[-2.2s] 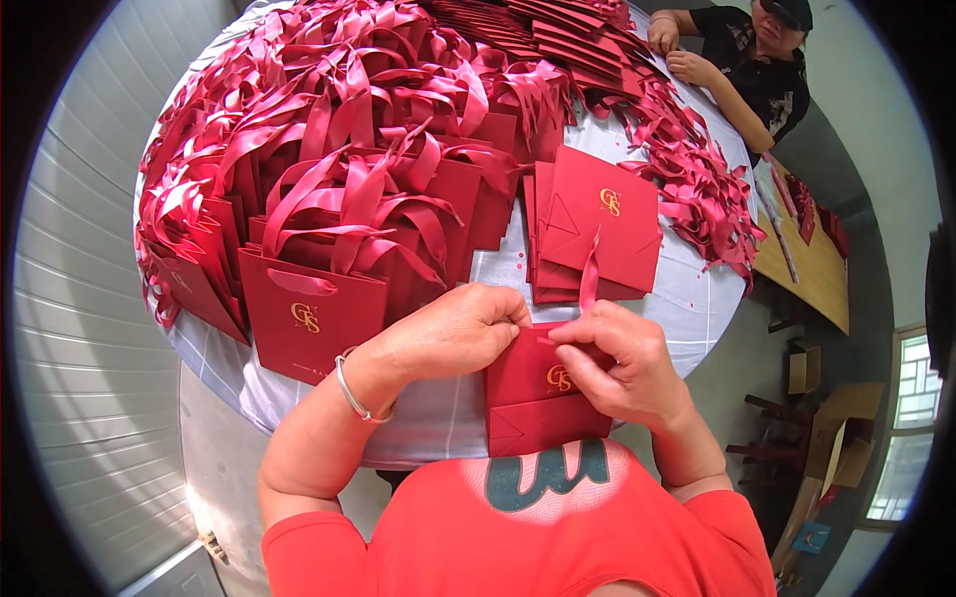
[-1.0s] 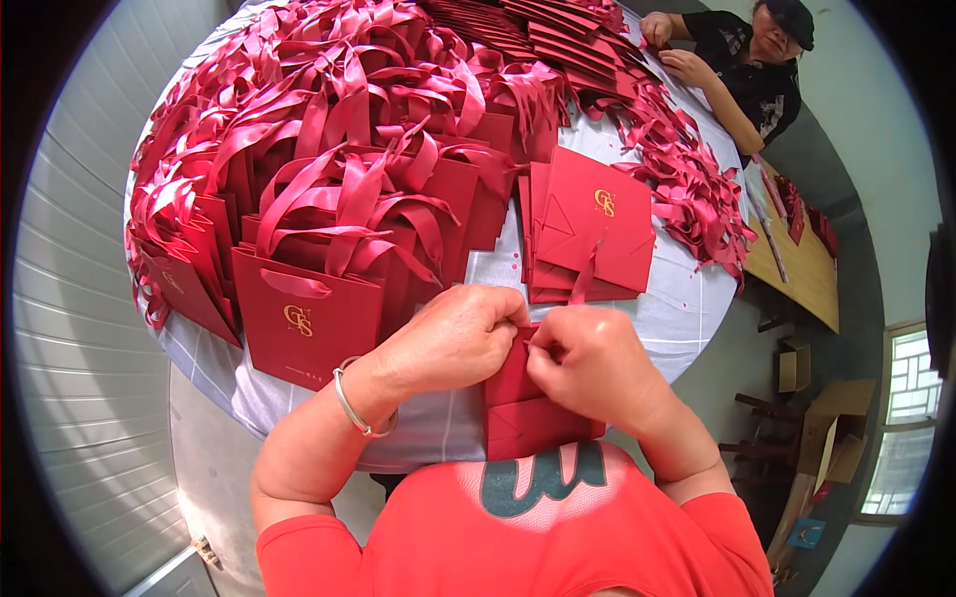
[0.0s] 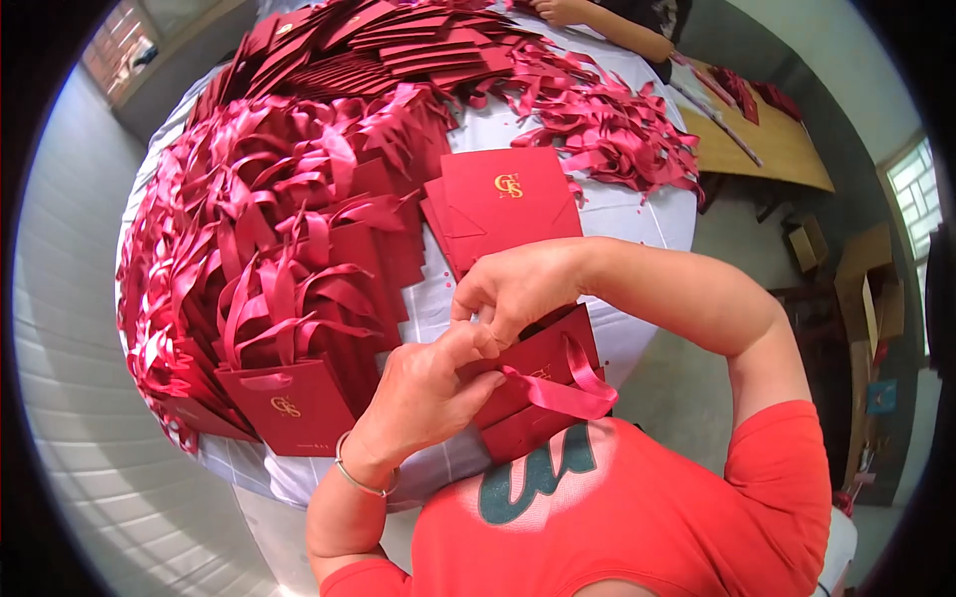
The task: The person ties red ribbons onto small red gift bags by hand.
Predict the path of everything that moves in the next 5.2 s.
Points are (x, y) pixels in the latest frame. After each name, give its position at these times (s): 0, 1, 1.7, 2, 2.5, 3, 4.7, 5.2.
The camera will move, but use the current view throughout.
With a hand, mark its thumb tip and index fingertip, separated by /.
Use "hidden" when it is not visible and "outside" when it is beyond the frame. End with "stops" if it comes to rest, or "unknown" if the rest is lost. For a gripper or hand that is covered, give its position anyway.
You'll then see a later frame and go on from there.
red gift bag with gold logo: (538, 384) (550, 389) (499, 424) (483, 428) (485, 421) (482, 422) (489, 425) (477, 415)
red satin ribbon: (575, 397) (536, 382) (519, 386) (513, 400) (520, 392) (512, 393) (483, 318) (451, 319)
left hand: (497, 379)/(484, 354) (500, 396)/(514, 377) (467, 364)/(479, 348) (467, 354)/(482, 352) (470, 410)/(470, 355) (475, 412)/(459, 348) (457, 443)/(403, 398) (458, 415)/(438, 382)
right hand: (492, 358)/(476, 343) (463, 250)/(463, 233) (561, 385)/(562, 379) (581, 384)/(579, 372) (575, 332)/(559, 317) (575, 331)/(569, 326) (462, 268)/(450, 233) (552, 250)/(550, 211)

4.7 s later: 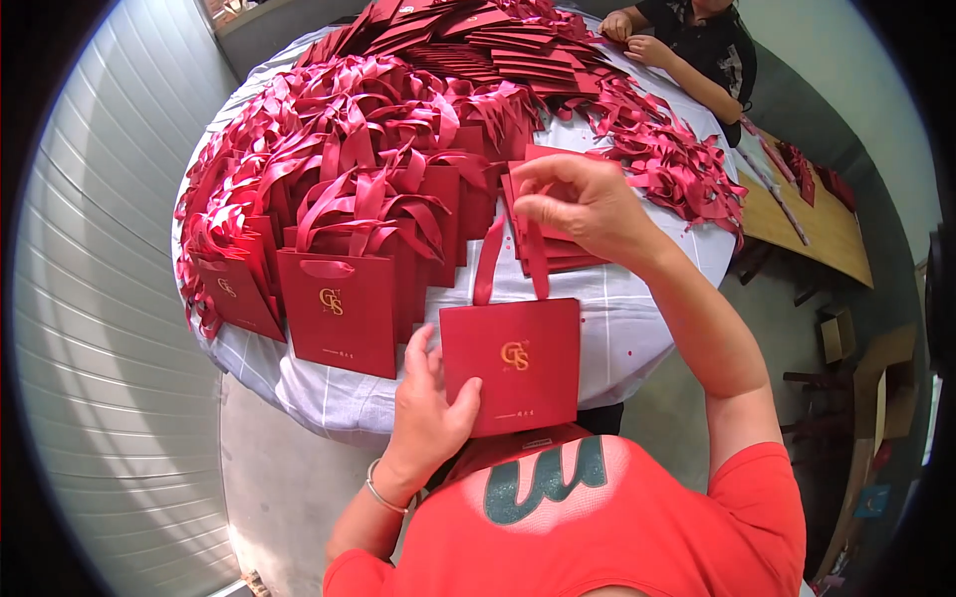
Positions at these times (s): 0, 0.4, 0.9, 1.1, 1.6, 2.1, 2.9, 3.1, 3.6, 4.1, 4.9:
red satin ribbon: (532, 266) (500, 273) (497, 276) (500, 270) stops
red satin ribbon: hidden hidden hidden (635, 188) (639, 197) (670, 174) (670, 219) (680, 232) (631, 259) (625, 256) (609, 265)
left hand: (474, 386)/(438, 330) (482, 362)/(475, 322) (500, 346)/(496, 316) (514, 335)/(502, 306) (517, 321)/(505, 299) (518, 321)/(506, 300) (517, 325)/(504, 302) (519, 322)/(507, 298) (499, 310)/(501, 298) stops
right hand: (526, 218)/(522, 192) (596, 247)/(602, 214) (625, 236)/(630, 213) (642, 204)/(640, 185) (654, 188)/(658, 199) (699, 155)/(694, 182) (603, 231)/(598, 203) (595, 231)/(598, 222) (540, 338)/(541, 323) (535, 325)/(535, 310) (517, 312)/(526, 310)

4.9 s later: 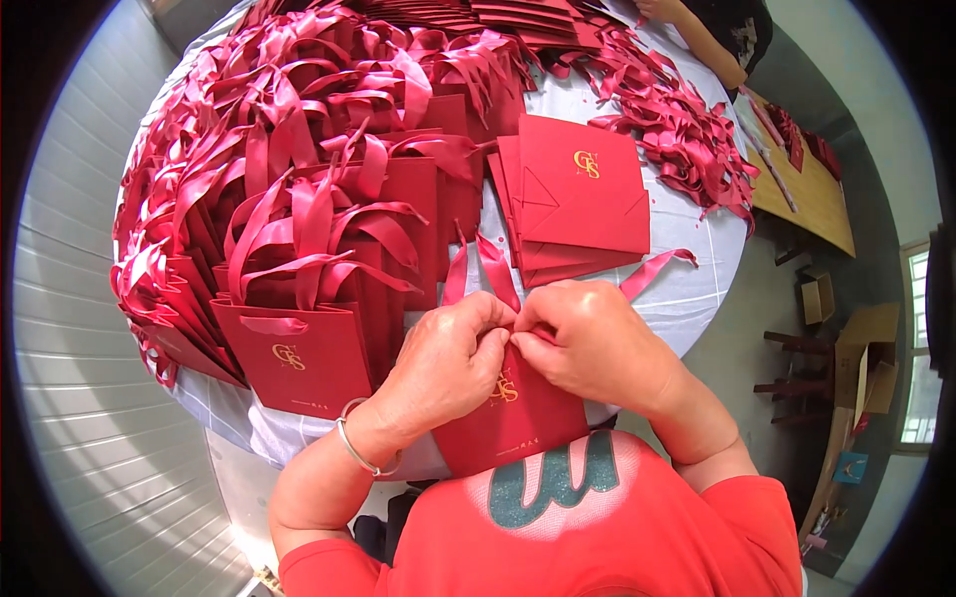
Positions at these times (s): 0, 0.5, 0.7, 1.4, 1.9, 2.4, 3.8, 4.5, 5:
red gift bag with gold logo: (508, 400) (514, 402) (515, 403) (511, 406) (518, 414) (516, 416) (514, 413) (521, 402) (529, 398)
red satin ribbon: (496, 275) (495, 268) (462, 283) (459, 279) (470, 292) (467, 292) (493, 281) (486, 270) (495, 272)
red satin ribbon: (638, 281) (575, 326) (568, 337) (563, 337) (565, 350) (563, 347) (600, 333) (617, 347) (603, 353)
left hand: (496, 330)/(502, 323) (528, 346)/(511, 320) (533, 354)/(517, 328) (523, 349)/(503, 325) (536, 362)/(517, 339) (534, 358)/(516, 338) (526, 346)/(516, 336) (526, 333)/(514, 319) (496, 332)/(514, 310)
right hand: (524, 337)/(535, 334) (531, 301)/(523, 298) (519, 324)/(508, 322) (516, 322)/(511, 302) (495, 225)/(496, 208) (490, 227)/(494, 212) (673, 304)/(677, 302) (723, 365)/(721, 327) (610, 360)/(599, 329)

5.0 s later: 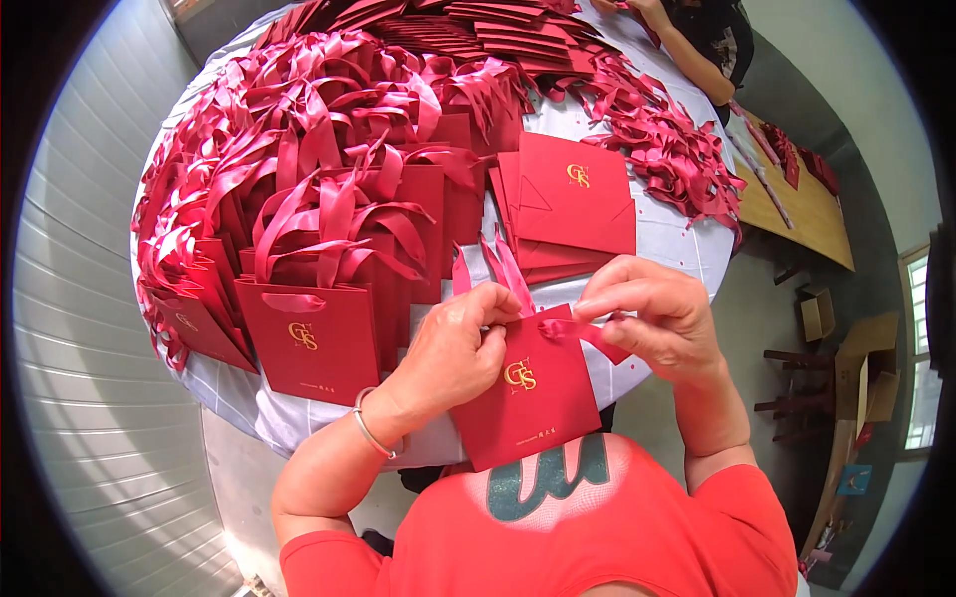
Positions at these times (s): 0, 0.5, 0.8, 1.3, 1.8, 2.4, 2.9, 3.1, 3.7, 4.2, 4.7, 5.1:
red gift bag with gold logo: (523, 388) (527, 386) (530, 384) (554, 381) (548, 379) (543, 383) (542, 384) (541, 391) (550, 392) (562, 392) stops
red satin ribbon: (493, 272) (495, 272) (499, 273) (502, 279) (506, 282) (503, 282) (501, 280) (501, 282) (482, 276) (492, 277) (489, 280) (535, 298)
red satin ribbon: (586, 331) (542, 325) (530, 327) (559, 322) (555, 322) (551, 316) (590, 318) (595, 322) (580, 378) (582, 400) (566, 395) (546, 358)
left hand: (493, 326)/(510, 307) (477, 328)/(508, 305) (482, 331)/(502, 314) (498, 330)/(514, 314) (494, 337)/(507, 331) (498, 338)/(505, 334) (496, 337)/(502, 334) (496, 337)/(505, 337) (498, 361)/(500, 334) (516, 376)/(526, 365) (508, 368)/(515, 363) (509, 370)/(519, 359)
right hand: (593, 339)/(580, 308) (549, 330)/(539, 315) (546, 332)/(534, 318) (573, 322)/(563, 309) (556, 341)/(554, 324) (533, 350)/(541, 341) (529, 361)/(533, 352) (520, 357)/(527, 348) (510, 333)/(502, 326) (512, 367)/(488, 349) (500, 336)/(492, 301) (499, 224)/(502, 207)

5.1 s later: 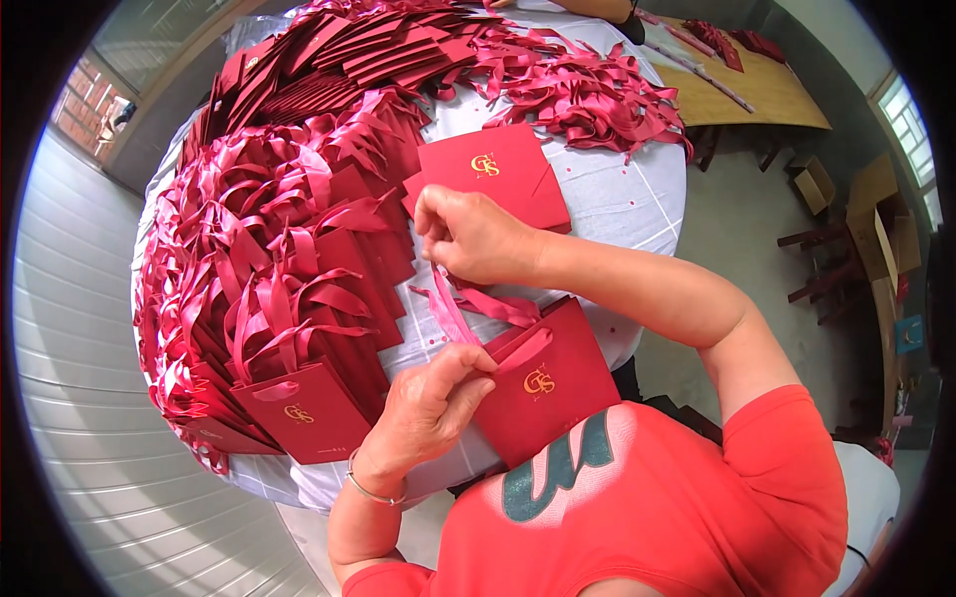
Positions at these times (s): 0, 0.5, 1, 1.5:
red gift bag with gold logo: (542, 385) (535, 381) (531, 381) (518, 393)
red satin ribbon: (481, 304) (465, 307) stops
red satin ribbon: (523, 352) (506, 344) (504, 347) (495, 352)
left hand: (483, 381)/(486, 368) (471, 372)/(462, 357) (467, 353)/(443, 369) (459, 341)/(449, 347)
right hand: (428, 246)/(424, 230) (448, 237)/(445, 212) (528, 329)/(535, 301) (512, 336)/(514, 327)

